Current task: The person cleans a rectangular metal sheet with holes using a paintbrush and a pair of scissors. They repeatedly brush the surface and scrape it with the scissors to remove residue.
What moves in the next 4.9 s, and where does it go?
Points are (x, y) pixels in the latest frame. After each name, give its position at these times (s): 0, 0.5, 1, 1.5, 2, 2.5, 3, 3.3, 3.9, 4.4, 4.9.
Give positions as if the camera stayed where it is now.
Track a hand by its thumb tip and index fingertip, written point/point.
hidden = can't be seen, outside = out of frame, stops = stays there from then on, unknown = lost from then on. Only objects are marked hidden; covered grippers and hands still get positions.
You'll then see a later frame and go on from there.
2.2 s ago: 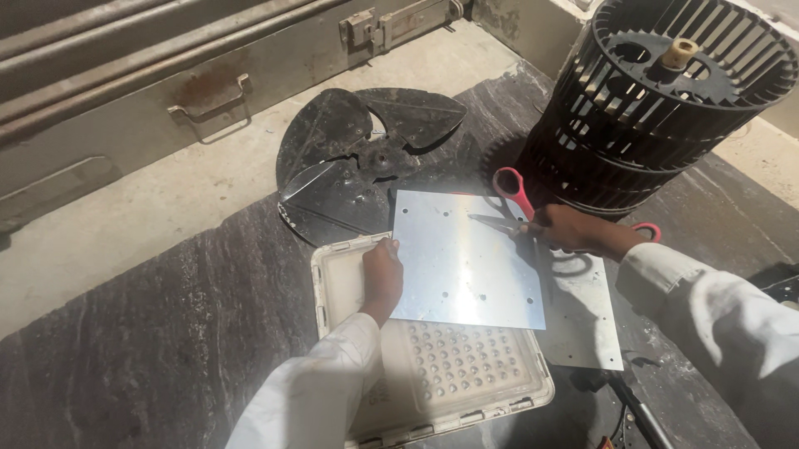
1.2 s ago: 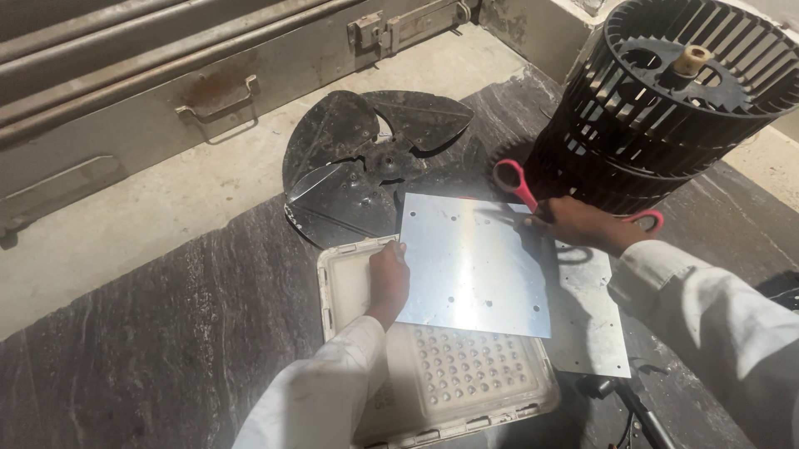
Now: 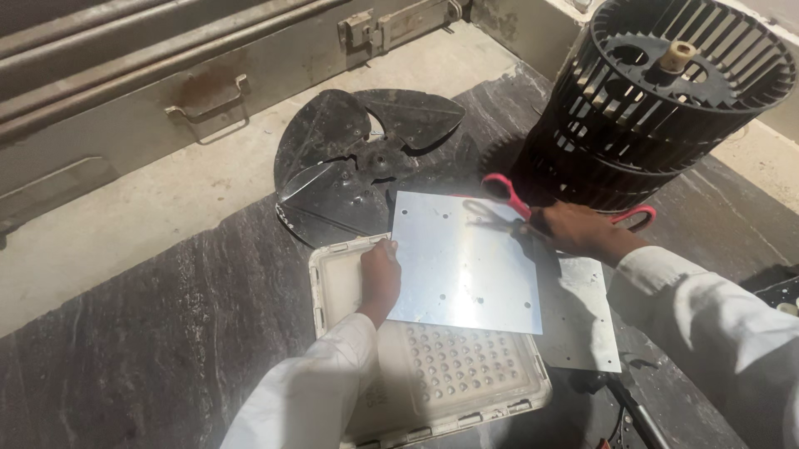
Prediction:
red-handled scissors: (538, 223) (543, 222) (543, 222) (544, 224) (543, 237) (541, 225) (544, 219) (543, 231) (555, 241) (602, 250) (656, 312)
left hand: (391, 241)/(394, 250) (393, 241)/(395, 248) (393, 240)/(396, 252) (392, 236)/(395, 245) (394, 239)/(392, 248) (397, 241)/(396, 249) (397, 242)/(395, 250) (393, 241)/(393, 246) (394, 232)/(393, 237) (388, 231)/(392, 239) (387, 225)/(389, 233)
right hand: (517, 227)/(533, 230) (519, 227)/(534, 226) (519, 229)/(535, 228) (518, 232)/(535, 233) (515, 241)/(522, 243) (520, 231)/(532, 235) (522, 224)/(534, 226) (531, 238)/(536, 239) (540, 240)/(549, 233) (594, 253)/(579, 234) (626, 305)/(635, 320)

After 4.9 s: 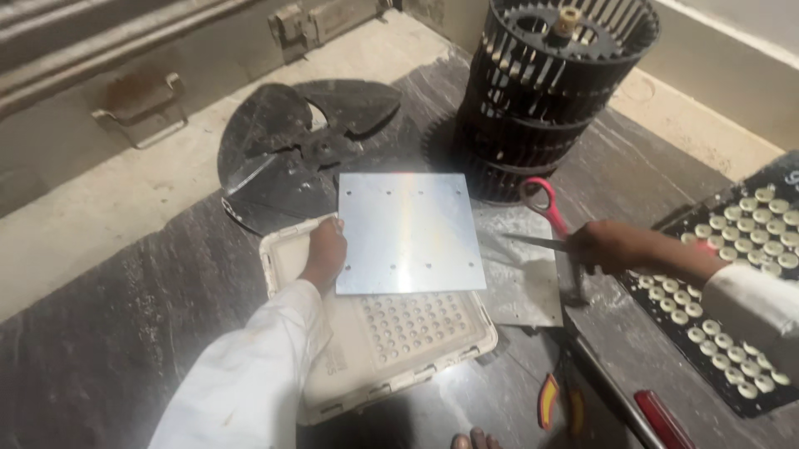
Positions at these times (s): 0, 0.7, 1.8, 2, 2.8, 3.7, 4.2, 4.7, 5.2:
shiny metal sheet with holes: (408, 233) (406, 232) (403, 244) (405, 245) (408, 251) (412, 255) (407, 252) stops
red-handled scissors: (571, 246) (568, 282) stops
paintbrush with maroon handle: hidden hidden hidden (532, 320) (455, 148) (446, 184) (424, 181) (421, 194) (448, 187)
left hand: (342, 212)/(346, 220) (337, 216)/(340, 227) (338, 210)/(337, 223) (338, 215)/(339, 225) (338, 229)/(339, 236) stops
right hand: (567, 259)/(577, 271) (482, 367)/(488, 327) (493, 336)/(489, 315) (537, 352)/(551, 346) (459, 168)/(458, 163) (443, 195)/(449, 192) (428, 196)/(430, 197) (418, 214)/(416, 174) (460, 200)/(436, 166)

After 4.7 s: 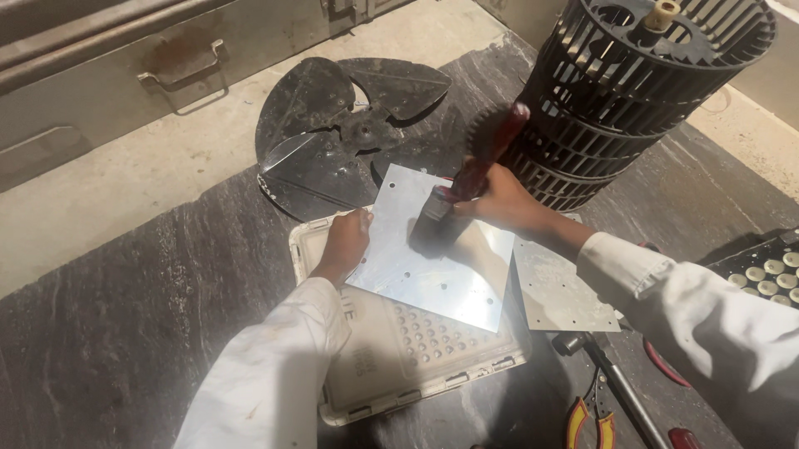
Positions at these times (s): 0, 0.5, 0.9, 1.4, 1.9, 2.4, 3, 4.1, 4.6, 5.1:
shiny metal sheet with holes: (432, 246) (436, 244) (439, 238) (441, 243) (439, 244) (439, 239) (441, 248) (449, 246) (443, 241) (439, 248)
paintbrush with maroon handle: (459, 190) (488, 187) (470, 299) (488, 292) (493, 299) (459, 302) (469, 227) (443, 290) (455, 309) (475, 294)
right hand: (454, 211)/(456, 168) (499, 200)/(478, 161) (466, 289)/(432, 281) (479, 288)/(449, 273) (475, 286)/(441, 272) (469, 294)/(428, 290) (461, 243)/(437, 232) (435, 293)/(417, 279) (454, 300)/(433, 288) (470, 269)/(464, 249)

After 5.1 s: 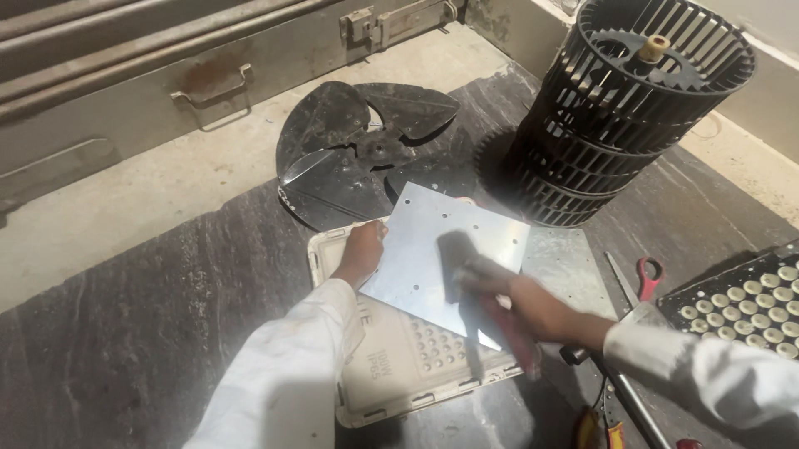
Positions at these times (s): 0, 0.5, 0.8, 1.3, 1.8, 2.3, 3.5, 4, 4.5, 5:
shiny metal sheet with holes: (447, 262) (448, 263) (446, 263) (443, 262) (445, 261) (448, 264) (441, 284) stops
red-handled scissors: (638, 308) (638, 308) (638, 307) (646, 296) (624, 251) (509, 257) (514, 252) (514, 248) (510, 251) (507, 244)
paintbrush with maroon handle: (487, 297) (467, 352) stops
left hand: (386, 222)/(388, 224) (385, 220)/(384, 224) (382, 223)/(380, 227) (381, 221)/(378, 227) (392, 217)/(383, 224) (392, 220)/(390, 226) (390, 238)/(379, 243) stops
right hand: (478, 280)/(472, 262) (588, 280)/(581, 251) (625, 314)/(642, 307) (630, 316)/(633, 316) (600, 258)/(601, 265) (523, 264)/(509, 248) (508, 272)/(510, 264) (504, 268)/(505, 259) (502, 272)/(505, 262) (497, 263)/(499, 258)

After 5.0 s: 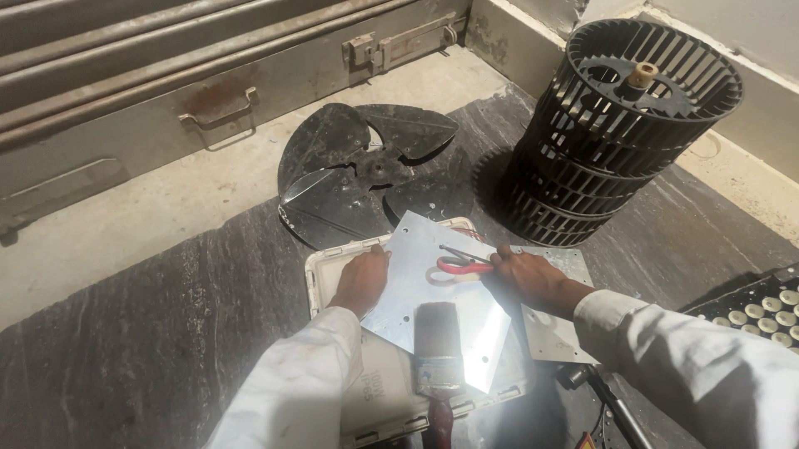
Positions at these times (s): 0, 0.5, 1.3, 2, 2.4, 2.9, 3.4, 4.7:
red-handled scissors: (502, 264) (510, 267) (506, 256) (499, 259) (500, 255) (497, 256) (497, 246) (495, 259)
right hand: (495, 282)/(498, 277) (507, 284)/(511, 278) (500, 268)/(506, 260) (489, 268)/(492, 260) (490, 264)/(492, 259) (491, 264)/(494, 259) (489, 261)/(498, 254) (483, 270)/(486, 266)

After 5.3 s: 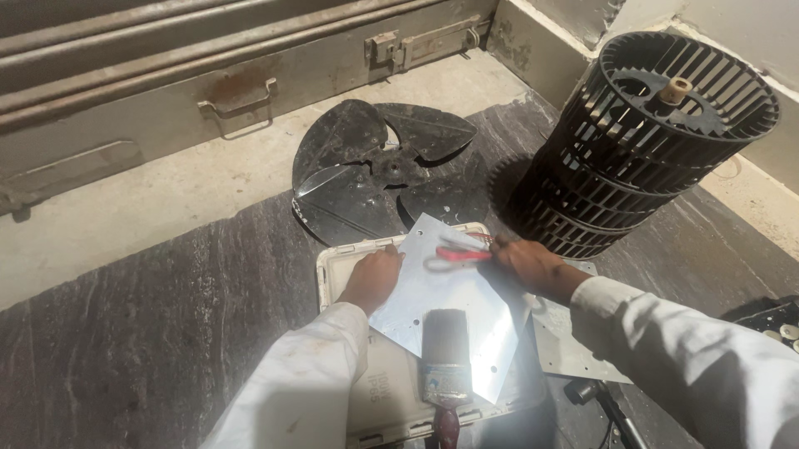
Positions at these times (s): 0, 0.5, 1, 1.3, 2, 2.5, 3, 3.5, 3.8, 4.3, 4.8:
red-handled scissors: (501, 253) (507, 252) (507, 251) (504, 263) (497, 260) (499, 264) (504, 261) (518, 248) (537, 244) (526, 231) (527, 264)
right hand: (489, 268)/(493, 260) (498, 265)/(501, 256) (502, 262)/(503, 248) (499, 279)/(501, 270) (489, 270)/(489, 259) (492, 271)/(493, 262) (497, 275)/(495, 269) (510, 251)/(517, 245) (531, 247)/(527, 240) (507, 235)/(511, 239) (535, 264)/(512, 265)

